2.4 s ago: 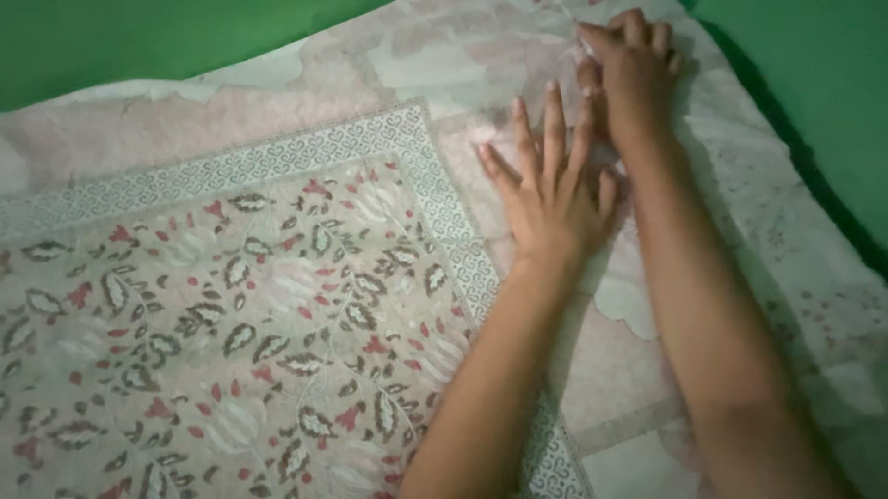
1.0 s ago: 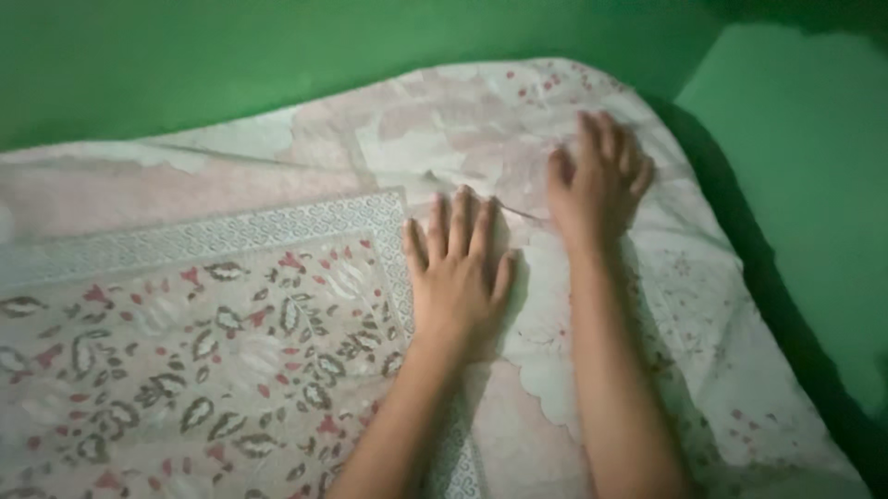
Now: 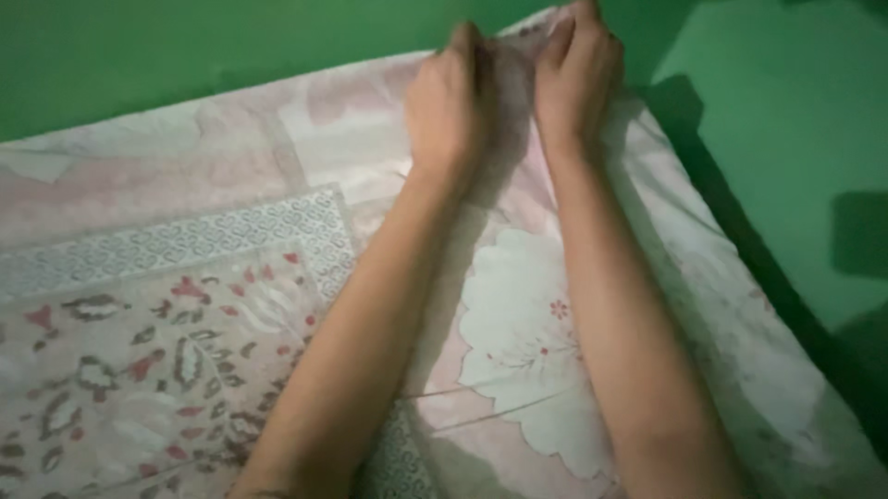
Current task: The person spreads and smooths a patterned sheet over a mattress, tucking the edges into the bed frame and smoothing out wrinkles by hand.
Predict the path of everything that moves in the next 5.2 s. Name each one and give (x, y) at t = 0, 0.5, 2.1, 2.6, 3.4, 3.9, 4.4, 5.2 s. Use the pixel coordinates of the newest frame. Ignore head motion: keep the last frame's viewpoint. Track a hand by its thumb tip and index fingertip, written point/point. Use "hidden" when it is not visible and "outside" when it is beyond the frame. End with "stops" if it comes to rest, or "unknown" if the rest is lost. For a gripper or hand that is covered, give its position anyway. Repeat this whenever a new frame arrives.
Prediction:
floral patterned bedsheet: (430, 291) (442, 289) (285, 286) (343, 292) (428, 302) (431, 305) (414, 311) (116, 416)
left hand: (483, 71)/(482, 65) (513, 99)/(481, 50) (525, 90)/(494, 58) unknown
right hand: (563, 19)/(563, 24) (555, 56)/(566, 37) unknown

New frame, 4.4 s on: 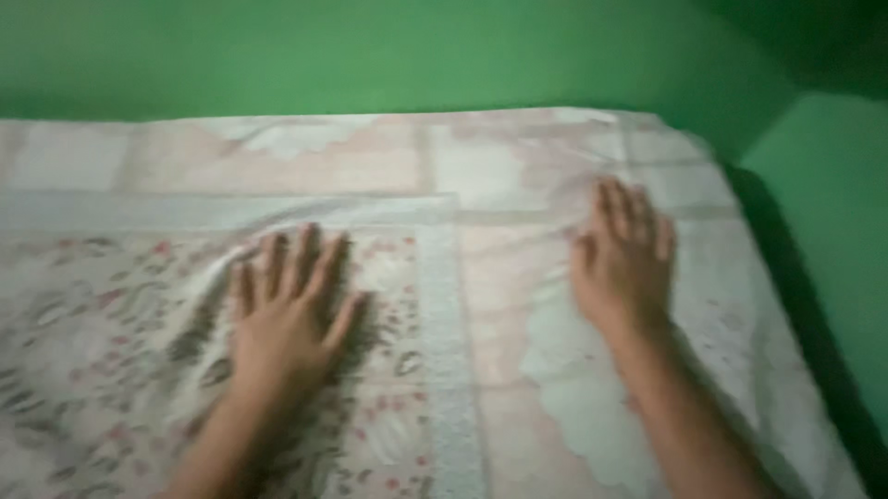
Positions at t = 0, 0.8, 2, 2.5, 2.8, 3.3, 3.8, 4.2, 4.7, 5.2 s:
floral patterned bedsheet: (409, 305) (166, 335) (164, 340) (160, 324) (186, 321) (212, 321) (327, 330) (285, 356) (146, 393) outside
left hand: (363, 302)/(340, 236) (393, 300)/(360, 239) (336, 255)/(313, 206) (336, 254)/(314, 206) (333, 254)/(308, 204) (325, 261)/(300, 200) (284, 476)/(255, 400) outside outside outside
right hand: (581, 235)/(605, 182) (481, 210)/(477, 173) (363, 153)/(367, 152) (360, 135)/(356, 132) (327, 159)/(330, 138) (360, 436)/(391, 369) (348, 426)/(369, 354) (361, 403)/(376, 339) (341, 404)/(363, 336) (352, 380)/(367, 324)

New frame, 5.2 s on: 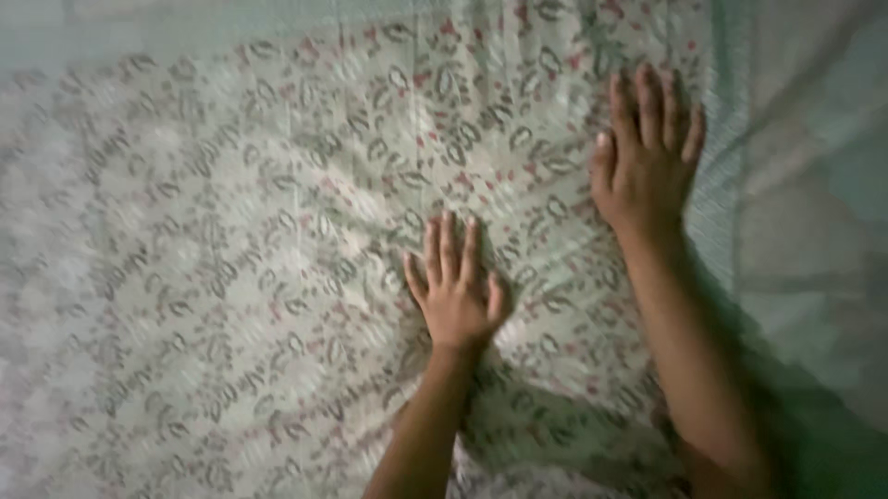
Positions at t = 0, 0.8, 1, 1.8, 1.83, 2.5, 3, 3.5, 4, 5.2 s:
floral patterned bedsheet: (388, 249) (388, 271) (394, 319) (403, 424) (402, 426) (408, 424) (458, 332) (520, 300) (547, 322) (533, 483)
left hand: (496, 273)/(471, 219) (493, 277)/(471, 221) (494, 278)/(467, 223) (526, 356)/(487, 301) (528, 366)/(487, 309) (532, 421)/(500, 365) (528, 422)/(504, 365) (528, 419)/(504, 363) (527, 415)/(501, 362) (520, 412)/(507, 358)
right hand: (605, 132)/(621, 78) (584, 394)/(603, 349) (585, 394)/(604, 348) (584, 398)/(606, 356) (584, 398)/(607, 356) (584, 399)/(608, 354) (587, 403)/(613, 359) (588, 402)/(617, 356) (588, 401)/(615, 356) outside

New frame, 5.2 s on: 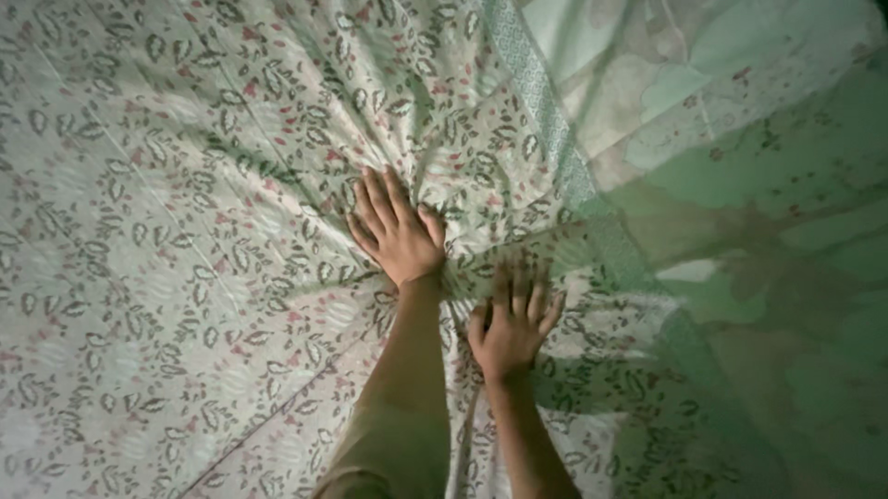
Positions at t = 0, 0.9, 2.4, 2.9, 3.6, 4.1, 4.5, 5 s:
floral patterned bedsheet: (458, 249) (479, 277) outside outside outside outside outside outside
left hand: (421, 207)/(385, 169) (429, 208)/(397, 175) outside outside outside outside outside outside
right hand: (486, 301)/(505, 263) (495, 304)/(513, 268) outside outside outside stops

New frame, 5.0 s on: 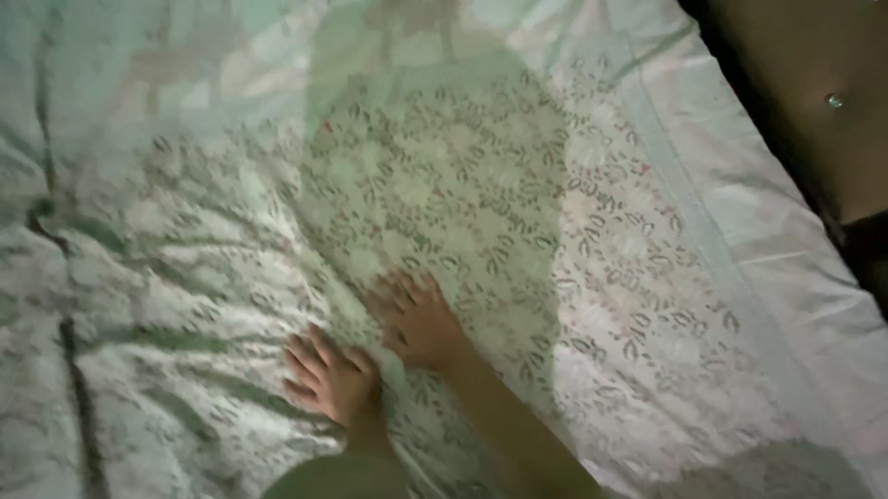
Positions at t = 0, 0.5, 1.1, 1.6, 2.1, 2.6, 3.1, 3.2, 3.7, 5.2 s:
floral patterned bedsheet: (388, 249) (412, 199) (438, 205) (431, 225) (425, 322) (465, 333) (488, 324) (482, 334) (449, 423) outside
left hand: (347, 346)/(308, 325) (348, 345)/(309, 323) (335, 342)/(305, 319) (341, 342)/(306, 322) (345, 344)/(306, 324) (347, 343)/(307, 323) (454, 453)/(419, 422) (479, 484)/(450, 456) outside/(462, 468) outside
right hand: (385, 335)/(367, 293) (387, 328)/(369, 288) (383, 322)/(373, 290) (445, 372)/(445, 337) (448, 384)/(458, 341) (490, 471)/(504, 422) (498, 471)/(506, 423) (499, 465)/(503, 421) (506, 493)/(501, 450) outside

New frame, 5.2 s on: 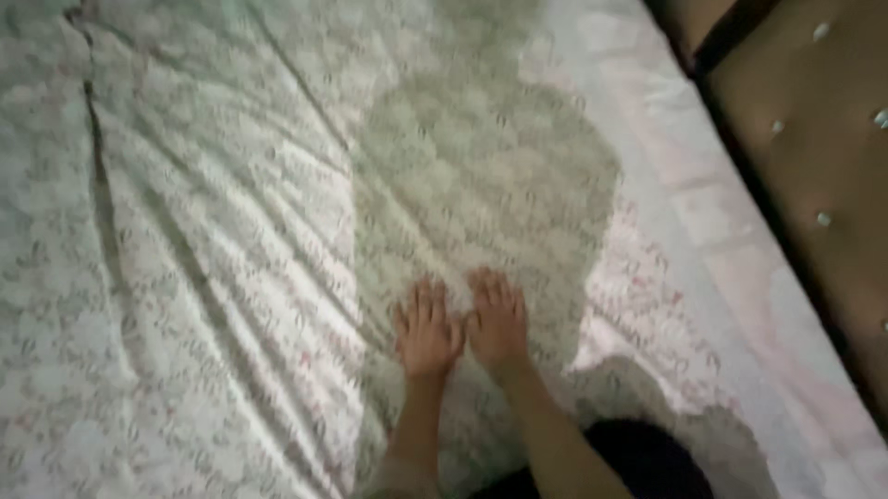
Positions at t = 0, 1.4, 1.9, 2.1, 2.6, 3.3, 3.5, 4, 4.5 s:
floral patterned bedsheet: (375, 249) (421, 345) (447, 423) (450, 425) (451, 406) (444, 422) (460, 426) (504, 433) (494, 440)
left hand: (455, 318)/(437, 283) (490, 338)/(466, 308) (492, 342)/(473, 310) (490, 340)/(473, 309) (487, 340)/(469, 308) (500, 338)/(476, 311) (534, 390)/(506, 362) outside outside
right hand: (471, 313)/(476, 274) (505, 353)/(534, 322) (514, 354)/(538, 322) (514, 357)/(536, 323) (511, 355)/(535, 323) (555, 381)/(542, 342) (602, 414)/(586, 372) (739, 498)/(720, 452) (809, 437)/(824, 395)

